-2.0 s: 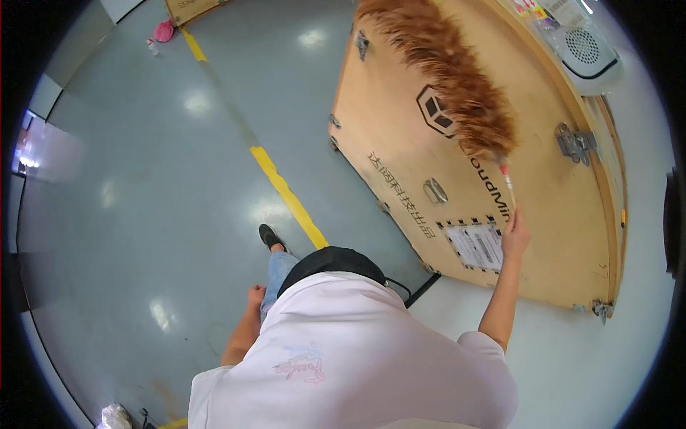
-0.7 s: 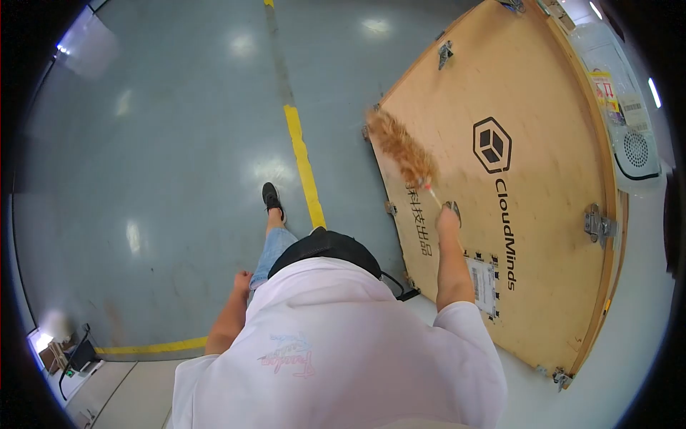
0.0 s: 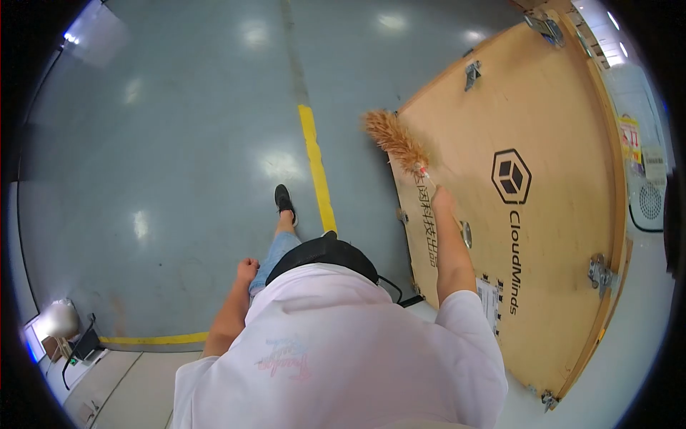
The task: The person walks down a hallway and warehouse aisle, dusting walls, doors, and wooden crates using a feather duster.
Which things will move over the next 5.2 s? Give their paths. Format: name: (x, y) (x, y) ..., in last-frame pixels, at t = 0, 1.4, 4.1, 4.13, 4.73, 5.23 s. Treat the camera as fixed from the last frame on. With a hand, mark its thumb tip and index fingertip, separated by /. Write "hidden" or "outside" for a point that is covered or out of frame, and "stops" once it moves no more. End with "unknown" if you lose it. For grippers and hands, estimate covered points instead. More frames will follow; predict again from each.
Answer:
brown feather duster: (407, 152) (412, 9) outside outside (528, 52) (549, 44)
left hand: (255, 260)/(255, 265) (206, 171)/(208, 175) unknown
right hand: (439, 193)/(439, 194) (381, 85)/(375, 93) outside outside (506, 54)/(503, 59) (516, 41)/(517, 48)

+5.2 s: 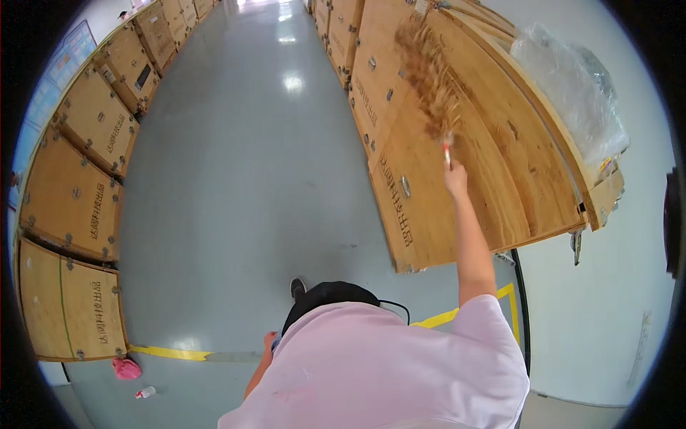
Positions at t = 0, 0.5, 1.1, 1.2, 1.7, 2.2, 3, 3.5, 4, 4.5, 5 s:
brown feather duster: (437, 102) (527, 174) (526, 220) (519, 221) (422, 274) (438, 165) (393, 240) (443, 84) (383, 175) (364, 130) (372, 142)
left hand: (279, 332)/(277, 334) (294, 335)/(291, 335) (299, 338)/(296, 339) (299, 340)/(296, 341) (300, 352)/(296, 353) (294, 349)/(290, 350) (254, 320)/(252, 321) (251, 291)/(250, 294) (262, 260)/(260, 264) (261, 242)/(260, 248) (255, 210)/(253, 214)
right hand: (445, 164)/(448, 165) (522, 259)/(522, 259) (521, 294)/(525, 287) (515, 292)/(518, 285) (447, 296)/(449, 297) (451, 218)/(452, 217) (415, 259)/(420, 260) (441, 148)/(448, 145) (407, 185)/(411, 189) (386, 143)/(387, 145) (396, 158)/(401, 160)

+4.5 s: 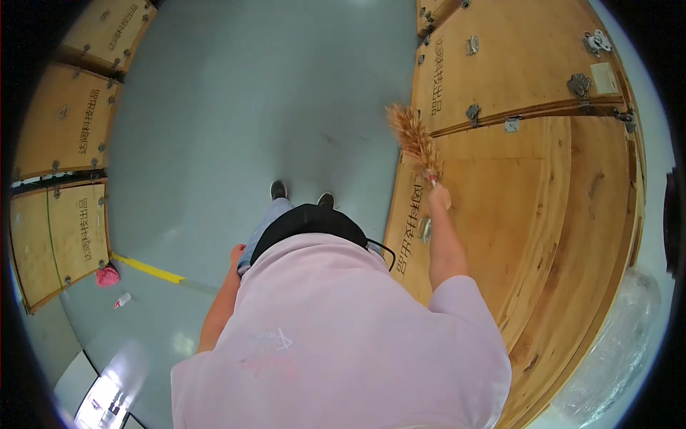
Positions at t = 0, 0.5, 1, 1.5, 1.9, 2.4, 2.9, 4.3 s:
brown feather duster: (420, 152) (421, 178) (573, 113) (593, 41) outside outside (507, 5) (531, 62)
left hand: (248, 246)/(245, 248) (248, 201)/(245, 201) (248, 154)/(246, 155) (238, 150)/(236, 152) (237, 145)/(235, 147) (268, 93)/(265, 96) unknown
right hand: (436, 190)/(435, 190) (434, 225)/(439, 226) (485, 140)/(492, 141) (490, 36)/(502, 38) outside outside (501, 47)/(505, 52) (499, 112)/(501, 120)

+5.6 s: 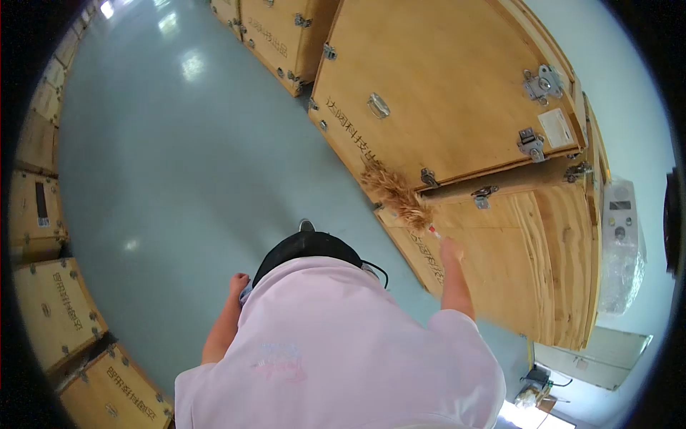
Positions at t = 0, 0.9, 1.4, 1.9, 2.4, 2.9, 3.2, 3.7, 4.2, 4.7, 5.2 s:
brown feather duster: (405, 204) (393, 193) (357, 59) (354, 149) (304, 81) (305, 103) outside outside (285, 17) outside outside
left hand: (247, 276)/(246, 276) (254, 285)/(252, 286) (255, 263)/(253, 265) (251, 276)/(251, 279) (222, 249)/(221, 253) (224, 251)/(224, 253) (210, 223)/(209, 225) (189, 197)/(189, 201) (173, 138)/(173, 144) (173, 112)/(171, 117) (169, 102)/(168, 104)
right hand: (444, 242)/(447, 243) (427, 211)/(431, 209) (394, 116)/(393, 110) (386, 156)/(388, 157) (344, 99)/(345, 100) (343, 118)/(346, 117) (297, 47)/(298, 45) (252, 3)/(249, 4) (271, 25)/(266, 22) outside outside

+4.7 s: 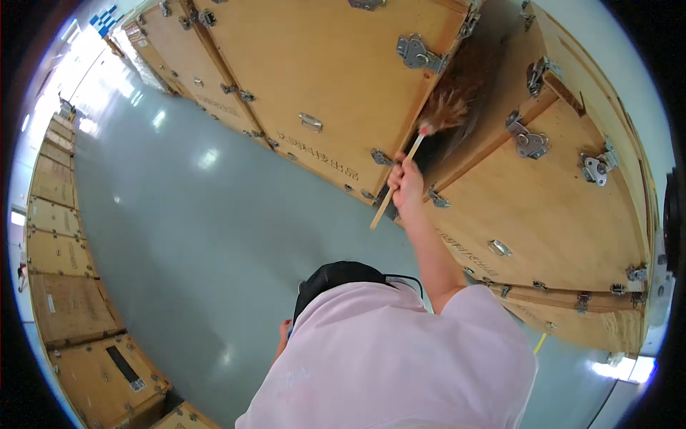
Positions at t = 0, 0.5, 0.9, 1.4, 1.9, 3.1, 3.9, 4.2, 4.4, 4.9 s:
brown feather duster: (439, 116) (493, 117) (419, 174) (354, 199) (249, 180) (211, 58) (331, 107) (413, 53) (395, 113) (376, 148)
left hand: (293, 323)/(292, 324) (272, 303)/(269, 302) (263, 306)/(261, 306) (258, 317)/(258, 317) (265, 312)/(265, 313) (269, 317)/(268, 317) (271, 316)/(270, 317) (271, 311)/(269, 311) (273, 312)/(272, 312) (275, 317)/(274, 317)
right hand: (409, 160)/(399, 160) (446, 209)/(436, 205) (393, 228)/(384, 228) (339, 217)/(330, 216) (298, 231)/(293, 235) (266, 122)/(270, 114) (425, 170)/(428, 162) (473, 164)/(477, 155) (467, 201)/(470, 195) (457, 207)/(461, 206)

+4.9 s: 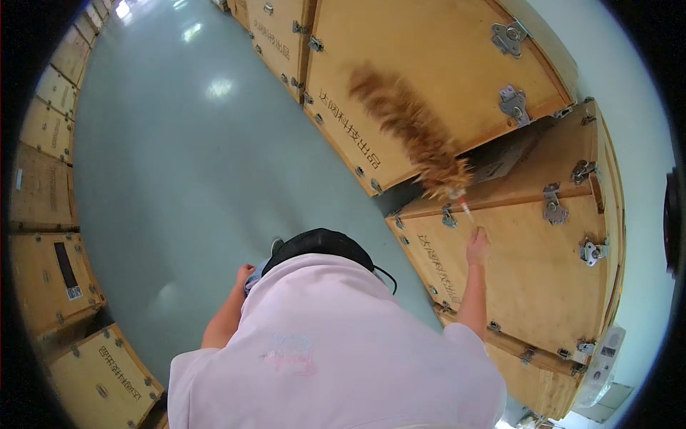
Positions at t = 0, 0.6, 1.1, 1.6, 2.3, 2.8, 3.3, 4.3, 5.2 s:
brown feather duster: (429, 152) (415, 190) (396, 118) (379, 164) (376, 100) (366, 177) outside (308, 97) (324, 132)
left hand: (256, 268)/(253, 268) (267, 274)/(265, 276) (276, 291)/(271, 292) (279, 301)/(277, 302) (278, 280)/(274, 282) (267, 288)/(266, 290) (243, 253)/(242, 257) (238, 253)/(237, 256) (235, 237)/(236, 242)
right hand: (474, 232)/(477, 233) (456, 253)/(459, 255) (437, 185)/(438, 188) (416, 200)/(419, 202) (412, 165)/(413, 165) (404, 193)/(408, 195) (386, 73)/(390, 65) (353, 118)/(358, 119) (361, 126)/(363, 123)

